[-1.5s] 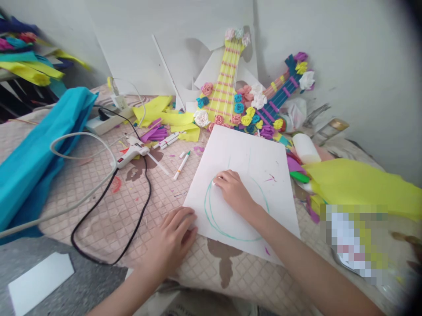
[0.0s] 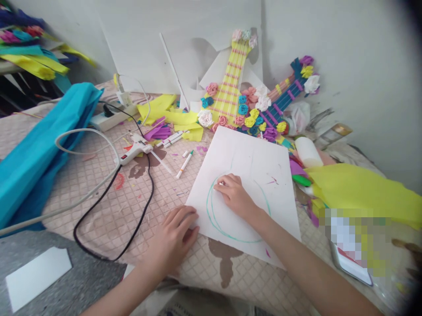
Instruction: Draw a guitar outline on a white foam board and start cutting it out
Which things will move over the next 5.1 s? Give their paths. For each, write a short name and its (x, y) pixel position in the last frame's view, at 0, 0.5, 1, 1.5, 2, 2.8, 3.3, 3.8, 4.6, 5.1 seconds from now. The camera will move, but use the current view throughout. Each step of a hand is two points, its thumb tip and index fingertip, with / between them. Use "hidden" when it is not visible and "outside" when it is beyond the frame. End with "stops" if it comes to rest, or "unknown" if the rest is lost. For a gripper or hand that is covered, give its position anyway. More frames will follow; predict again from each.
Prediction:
crumpled white tissue: (220, 183) (220, 187) (218, 189) (219, 197) (230, 202) (216, 194) (218, 214) (220, 220) (226, 227) (218, 209)
right hand: (224, 187)/(214, 192) (223, 191)/(213, 197) (222, 194)/(212, 199) (219, 201)/(214, 208) (226, 199)/(222, 197) (216, 200)/(212, 206) (219, 215)/(216, 222) (221, 221)/(219, 228) (230, 225)/(227, 237) (220, 214)/(216, 221)

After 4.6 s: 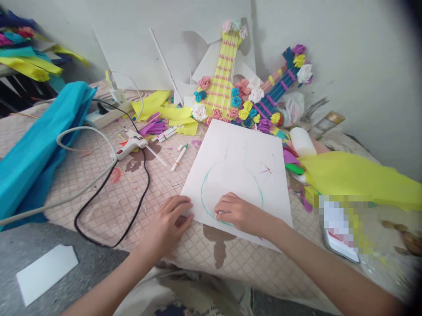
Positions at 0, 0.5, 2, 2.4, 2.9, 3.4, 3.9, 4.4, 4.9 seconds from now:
crumpled white tissue: (220, 213) (212, 198) (222, 211) (226, 213) (232, 216) (239, 199) (215, 179) (214, 172) (213, 172)
right hand: (222, 212)/(220, 223) (214, 201)/(210, 209) (226, 210)/(223, 222) (231, 212)/(228, 226) (237, 213)/(232, 227) (241, 206)/(234, 214) (217, 184)/(210, 187) (217, 175)/(210, 180) (218, 175)/(208, 181)

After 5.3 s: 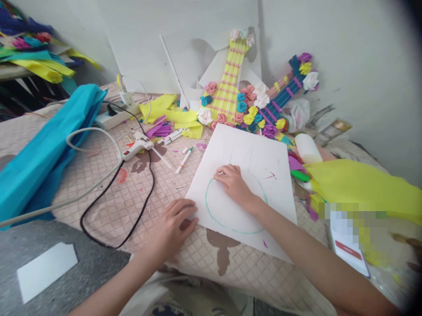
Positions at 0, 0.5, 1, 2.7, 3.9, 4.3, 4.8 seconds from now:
crumpled white tissue: (219, 174) (216, 181) (222, 173) (203, 143) stops
white marker with green tip: (184, 160) (184, 160) (184, 160) (260, 284) (259, 283) (270, 283) (326, 272)
right hand: (222, 178)/(213, 183) (220, 182)/(211, 189) (224, 178)/(214, 183) (252, 270)/(253, 258) (250, 266)/(250, 258) (262, 268)/(259, 260) (315, 252)/(313, 245)

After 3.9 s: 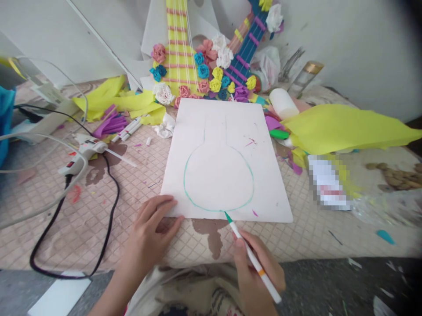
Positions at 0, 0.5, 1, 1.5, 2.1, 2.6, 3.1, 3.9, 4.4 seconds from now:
crumpled white tissue: (165, 127) (165, 127) (165, 127) (160, 138) (152, 156) (143, 121) (172, 211) (177, 220) (183, 226)
white marker with green tip: (253, 257) (262, 255) (315, 224) (315, 220) (315, 221) (314, 221) (316, 223) stops
right hand: (241, 244)/(239, 237) (251, 244)/(248, 236) (301, 209)/(299, 202) (304, 205)/(301, 201) (303, 207)/(302, 202) (303, 207)/(301, 202) (303, 209)/(301, 203) (306, 210)/(303, 205) (306, 211)/(304, 205)

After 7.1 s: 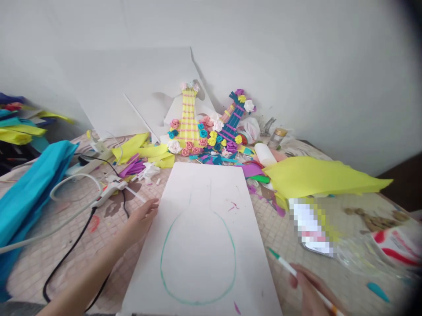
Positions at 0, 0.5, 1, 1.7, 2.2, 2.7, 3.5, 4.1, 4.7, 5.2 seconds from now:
white foam board: (202, 230) (202, 226) (211, 240) (211, 234) (210, 236) (211, 236) (211, 236) (211, 236) (211, 231) (210, 199)
white marker with green tip: hidden (233, 176) (228, 178) (218, 184) (216, 185) (216, 184) (213, 182) (216, 178) (231, 174) (234, 178)
left hand: (157, 210)/(162, 201) (180, 175)/(177, 171) (178, 189)/(180, 187) (181, 187)/(177, 187) (181, 186)/(177, 187) (181, 187)/(177, 186) (181, 187)/(178, 187) (181, 187)/(178, 187) (180, 187)/(177, 187) (178, 188)/(175, 185)

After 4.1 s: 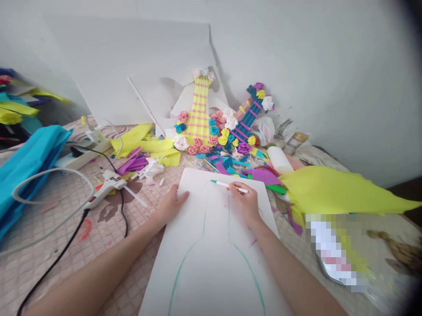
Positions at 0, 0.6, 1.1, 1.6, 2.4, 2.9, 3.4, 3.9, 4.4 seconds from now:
white foam board: (219, 252) (219, 246) (219, 208) (217, 238) (219, 244) stops
white marker with green tip: (229, 186) (247, 184) (252, 188) (233, 194) (229, 195) (223, 191) (225, 187) stops
right hand: (231, 186)/(229, 187) (248, 184)/(247, 186) (251, 184)/(247, 185) (235, 194)/(235, 196) (231, 194)/(230, 196) (226, 191)/(225, 192) stops

